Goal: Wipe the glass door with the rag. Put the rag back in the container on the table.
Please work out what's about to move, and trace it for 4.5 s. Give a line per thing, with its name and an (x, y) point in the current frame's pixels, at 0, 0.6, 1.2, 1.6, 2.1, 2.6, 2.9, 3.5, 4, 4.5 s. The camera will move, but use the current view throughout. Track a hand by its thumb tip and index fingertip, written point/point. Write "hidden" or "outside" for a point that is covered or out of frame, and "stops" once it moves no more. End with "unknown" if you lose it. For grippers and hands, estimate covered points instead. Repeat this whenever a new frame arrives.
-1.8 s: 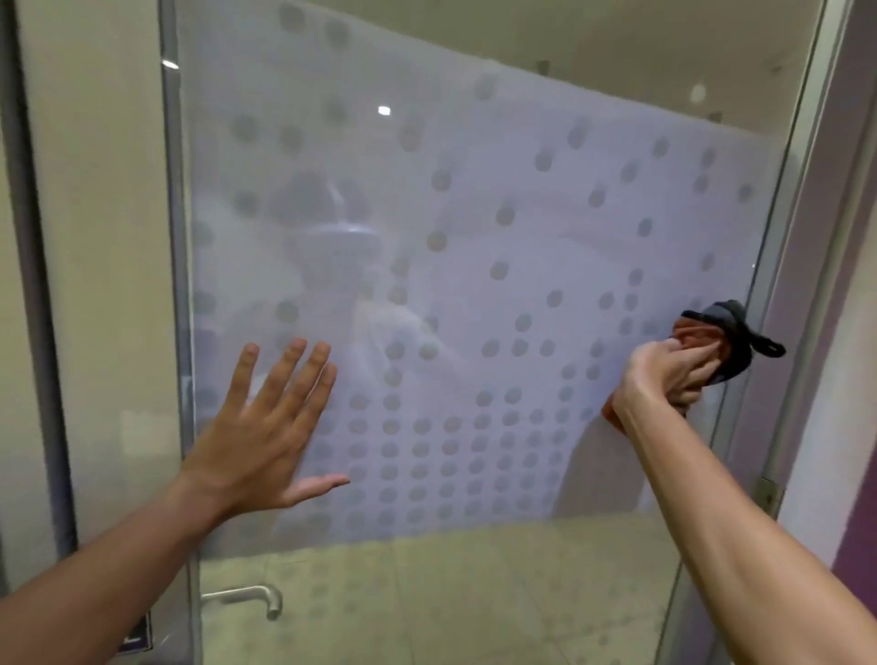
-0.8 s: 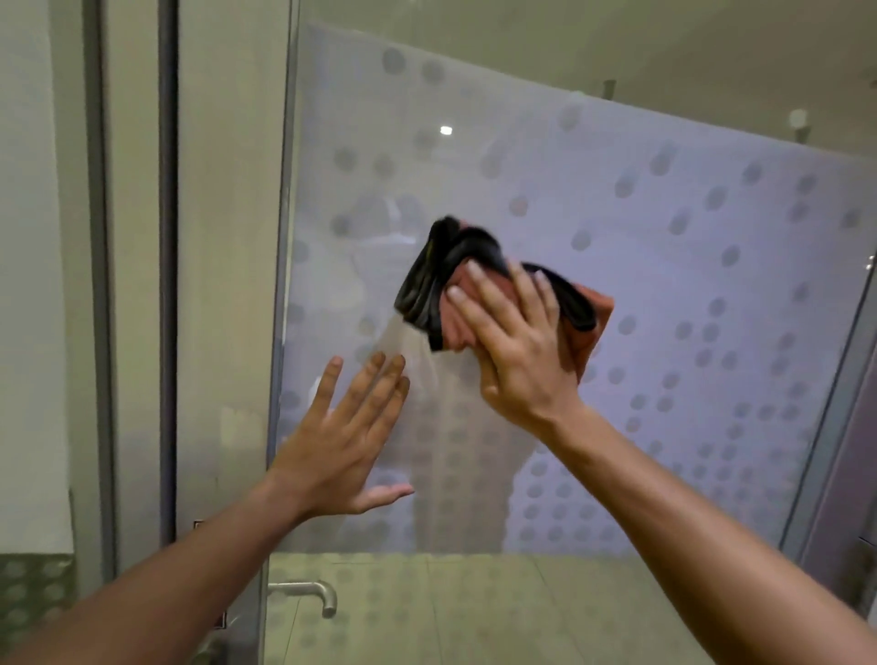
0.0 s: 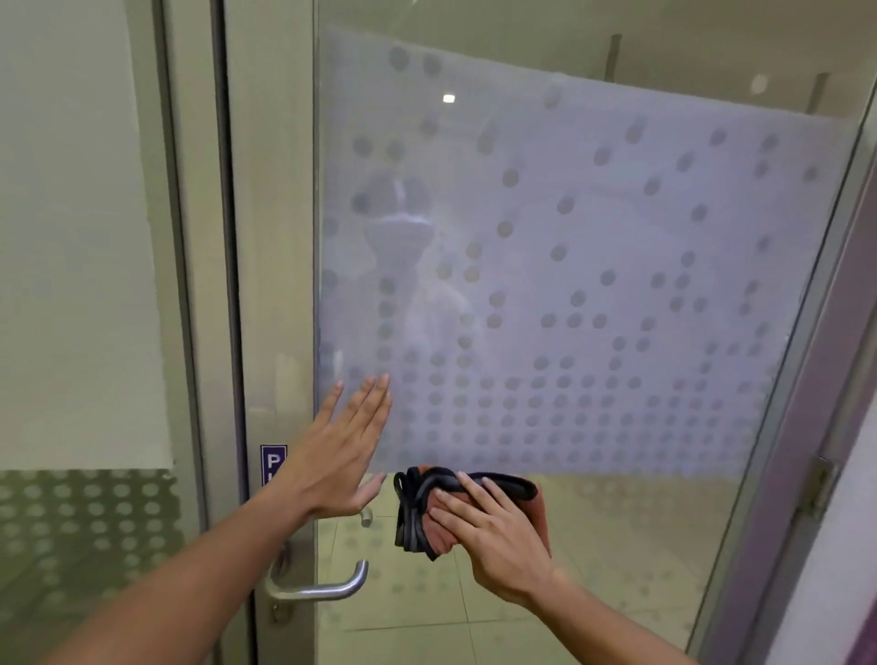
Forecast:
orange rag with black trim: (463, 507) (427, 638) outside outside outside hidden hidden hidden hidden hidden
left hand: (384, 474)/(383, 392) (349, 571)/(358, 500) outside/(343, 634) outside outside unknown
right hand: (475, 548)/(433, 512) (446, 604)/(425, 583) outside/(379, 650) outside unknown

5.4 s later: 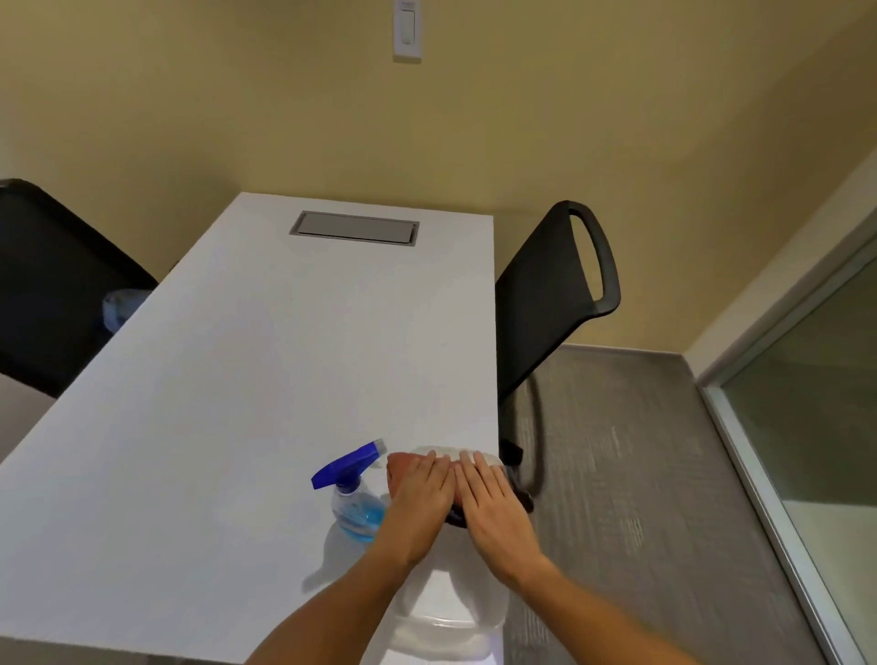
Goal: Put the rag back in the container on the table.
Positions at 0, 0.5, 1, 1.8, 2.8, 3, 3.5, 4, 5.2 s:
orange rag with black trim: (452, 488) (451, 488) (451, 500) (445, 505) (437, 519) stops
blue spray bottle: (355, 498) (355, 498) (355, 498) (355, 498) (359, 495) (360, 494) (388, 474) (460, 515) (450, 560)
left hand: (448, 502)/(455, 455) (448, 515)/(452, 466) (458, 532)/(448, 477) (447, 531)/(445, 471) (392, 580)/(387, 557) (393, 578)/(386, 555) (396, 581)/(396, 558) (403, 581)/(402, 567) (406, 600)/(387, 562)
right hand: (469, 518)/(465, 468) (456, 516)/(461, 466) (452, 535)/(465, 477) (455, 526)/(457, 466) (337, 513)/(356, 479) (332, 509)/(352, 491) (363, 494)/(381, 467) (453, 552)/(456, 519) (454, 613)/(470, 539)

